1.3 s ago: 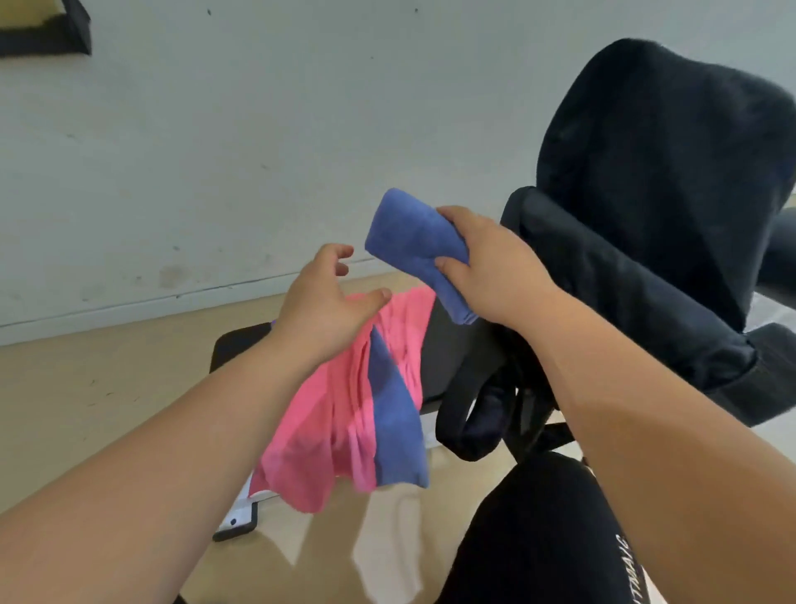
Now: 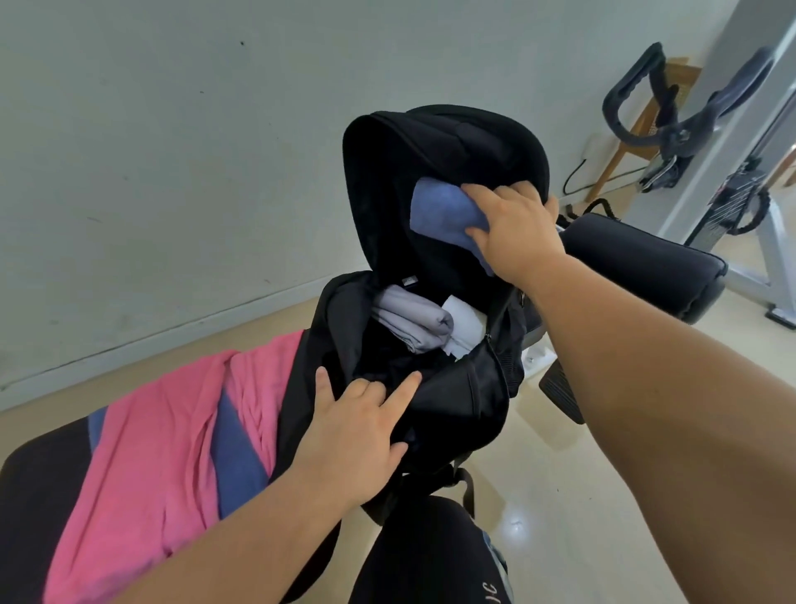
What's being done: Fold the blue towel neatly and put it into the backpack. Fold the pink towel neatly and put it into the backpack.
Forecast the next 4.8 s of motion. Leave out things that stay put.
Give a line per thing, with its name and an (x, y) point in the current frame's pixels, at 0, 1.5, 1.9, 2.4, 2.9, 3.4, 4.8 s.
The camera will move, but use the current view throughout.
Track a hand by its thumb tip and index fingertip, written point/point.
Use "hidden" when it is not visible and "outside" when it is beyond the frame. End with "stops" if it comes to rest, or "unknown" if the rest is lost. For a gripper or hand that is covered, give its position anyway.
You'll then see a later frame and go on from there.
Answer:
folded blue towel: (454, 218) (403, 350) (394, 351) (392, 350) (400, 345) (400, 345) hidden
black backpack: (425, 311) (417, 312) (421, 309) (419, 310) (419, 313) (417, 307) (404, 308)
left hand: (407, 444)/(413, 366) (392, 462)/(411, 394) (376, 459)/(392, 393) (379, 462)/(398, 396) (386, 452)/(402, 386) (420, 424)/(410, 378) (182, 500)/(160, 449)
right hand: (472, 225)/(470, 187) (425, 358)/(407, 309) (391, 342)/(397, 333) (415, 377)/(387, 350) (409, 334)/(409, 320) (475, 294)/(481, 244) (188, 438)/(201, 390)

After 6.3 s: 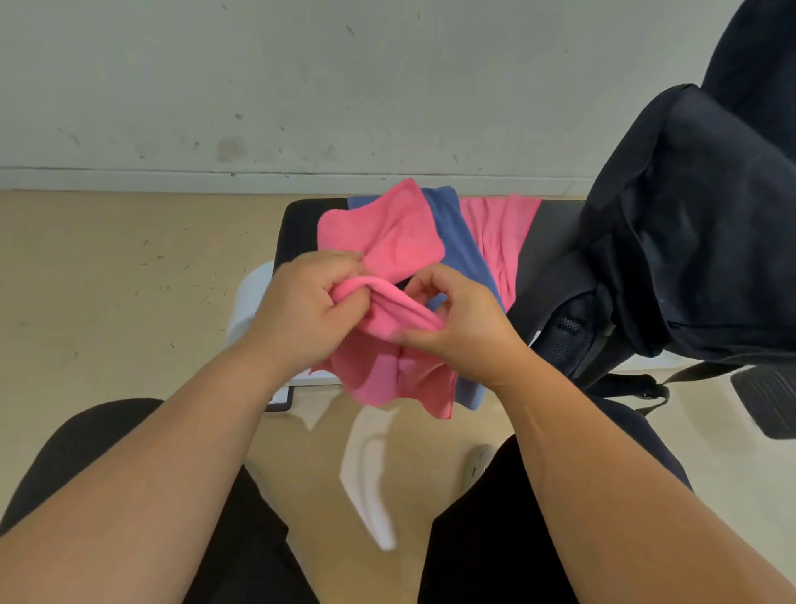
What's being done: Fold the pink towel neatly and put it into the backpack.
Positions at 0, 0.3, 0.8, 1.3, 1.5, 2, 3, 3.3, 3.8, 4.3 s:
pink towel: (383, 305) (375, 344) (366, 359) (377, 299) (380, 265) (385, 276) stops
left hand: (360, 292)/(358, 298) (354, 313)/(299, 313) (254, 253)/(238, 283) (260, 174)/(255, 201) (269, 130)/(260, 155) (388, 242)/(361, 201) (435, 278)/(404, 234) (435, 278)/(405, 234) (428, 282)/(404, 234) (404, 261)/(380, 224)
right hand: (393, 335)/(405, 302) (455, 318)/(430, 312) (458, 302)/(454, 306) (450, 177)/(453, 181) (452, 127)/(452, 133) (468, 183)/(467, 164) (495, 265)/(506, 275) (532, 282)/(527, 276) (487, 196)/(498, 190) (498, 193)/(493, 178)

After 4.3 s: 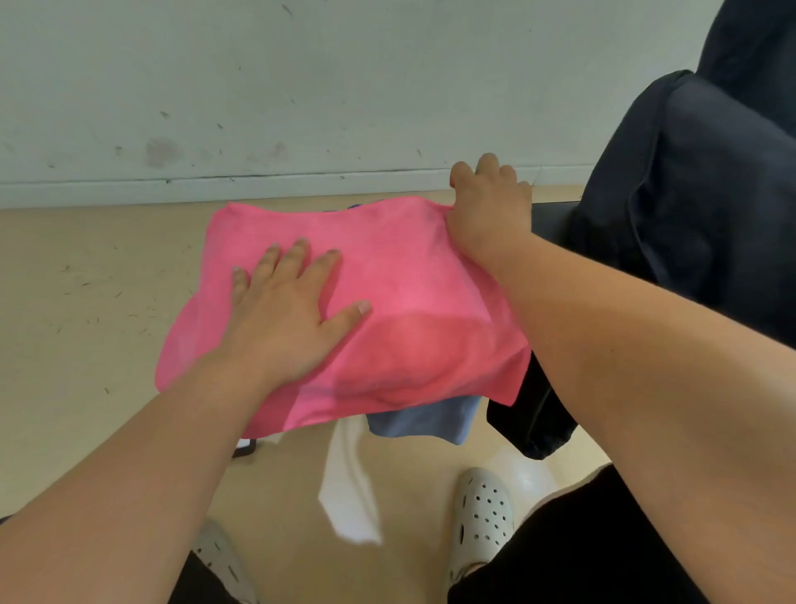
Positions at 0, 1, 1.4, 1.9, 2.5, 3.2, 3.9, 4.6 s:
pink towel: (351, 309) (355, 308) (343, 311) (327, 324) (315, 325) (329, 331) (247, 317) (300, 288)
left hand: (364, 302)/(333, 250) (170, 340)/(166, 350) (178, 301)/(170, 294) (253, 411)/(269, 384) (201, 362)/(167, 376) (220, 390)/(211, 397) (89, 335)/(79, 345) (269, 339)/(253, 335)
right hand: (471, 202)/(464, 183) (205, 320)/(219, 259) (216, 287)/(233, 255) (193, 310)/(187, 280) (270, 240)/(266, 242) (275, 274)/(265, 239) (181, 105)/(163, 111) (307, 163)/(292, 141)

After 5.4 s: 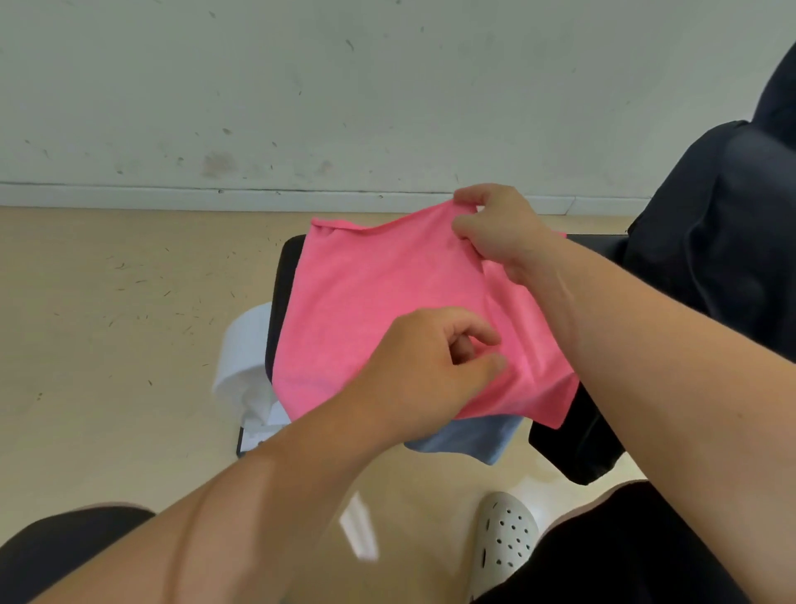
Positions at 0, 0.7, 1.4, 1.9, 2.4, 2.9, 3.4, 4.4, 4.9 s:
pink towel: (420, 299) (424, 325) (410, 339) (385, 333) (383, 337) (334, 331) (373, 323) (385, 321) (415, 312)
left hand: (500, 356)/(501, 344) (340, 346)/(298, 322) (309, 353)/(283, 365) (307, 345)/(295, 356) (306, 371)/(280, 392) (229, 365)/(204, 376) (358, 363)/(336, 358) (421, 402)/(416, 409) (515, 391)/(510, 399)
right hand: (463, 229)/(456, 198) (472, 337)/(464, 331) (342, 272)/(333, 254) (327, 209)/(330, 219) (313, 256)/(319, 250) (252, 242)/(252, 244) (408, 252)/(411, 246) (408, 275)/(402, 249) (504, 249)/(494, 206)

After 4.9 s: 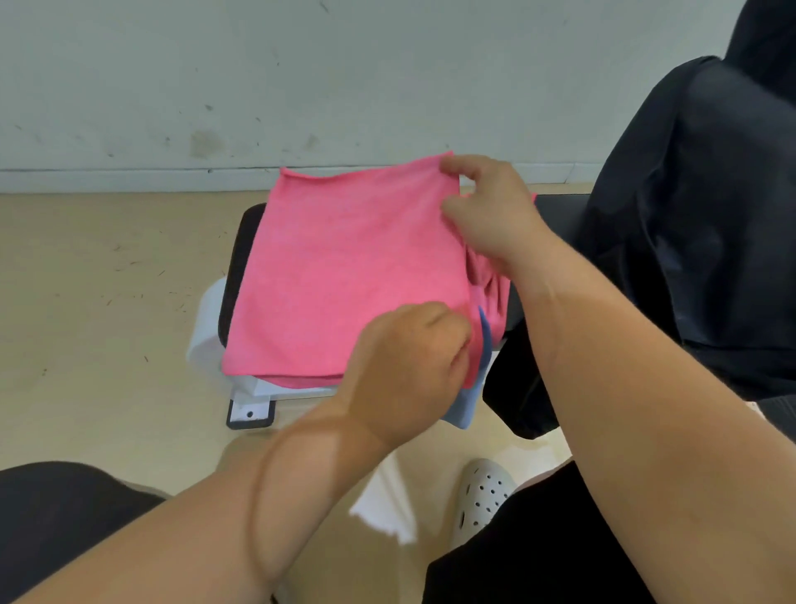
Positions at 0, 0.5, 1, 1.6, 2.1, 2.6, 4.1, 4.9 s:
pink towel: (358, 271) (365, 277) (383, 280) (371, 285) (369, 291) (371, 298) (329, 360) (343, 444)
left hand: (451, 346)/(445, 353) (470, 363)/(468, 369) (366, 275)/(334, 247) (305, 222)/(304, 183) (299, 220)/(300, 208) (297, 296)/(283, 300) (99, 199)/(7, 205) (144, 363)/(116, 381)
right hand: (454, 206)/(446, 162) (452, 252)/(438, 194) (427, 224)/(462, 186) (426, 193)/(426, 192) (434, 218)/(408, 217) (405, 218)/(426, 244) (549, 204)/(565, 174) (513, 332)/(532, 343)

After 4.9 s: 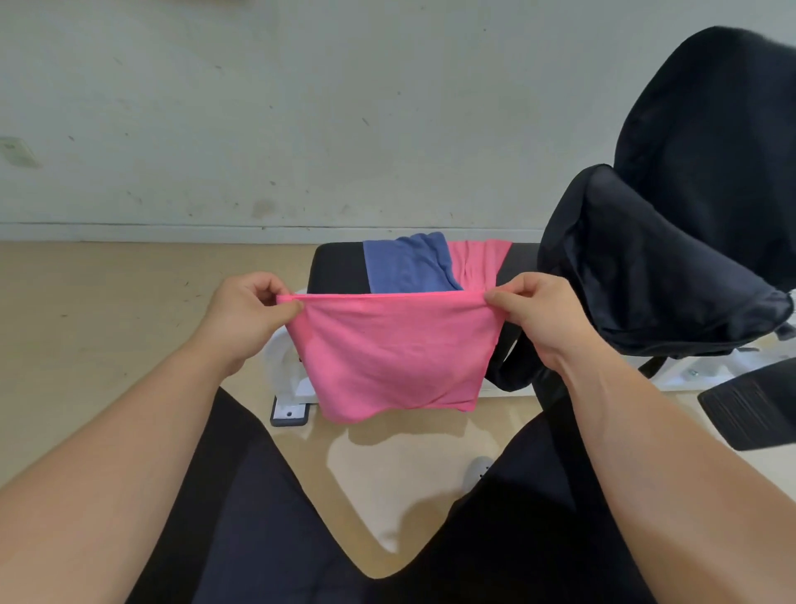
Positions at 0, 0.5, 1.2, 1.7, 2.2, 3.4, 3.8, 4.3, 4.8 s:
pink towel: (396, 352) (393, 353) (395, 279) (391, 261) (390, 275) (388, 283) (393, 286) (393, 283) (413, 268)
left hand: (295, 307)/(290, 308) (312, 296)/(309, 292) (326, 211)/(332, 209) (319, 216)/(328, 213) (307, 302)/(317, 297) (347, 272)/(324, 248) (334, 281)/(318, 280) (335, 267)/(334, 264) (403, 232)/(403, 221)
right hand: (486, 296)/(495, 302) (481, 286)/(476, 278) (462, 224)/(456, 215) (457, 214)/(449, 218) (466, 297)/(457, 293) (388, 278)/(418, 245) (365, 286)/(393, 256) (365, 287)/(389, 256) (437, 239)/(426, 256)

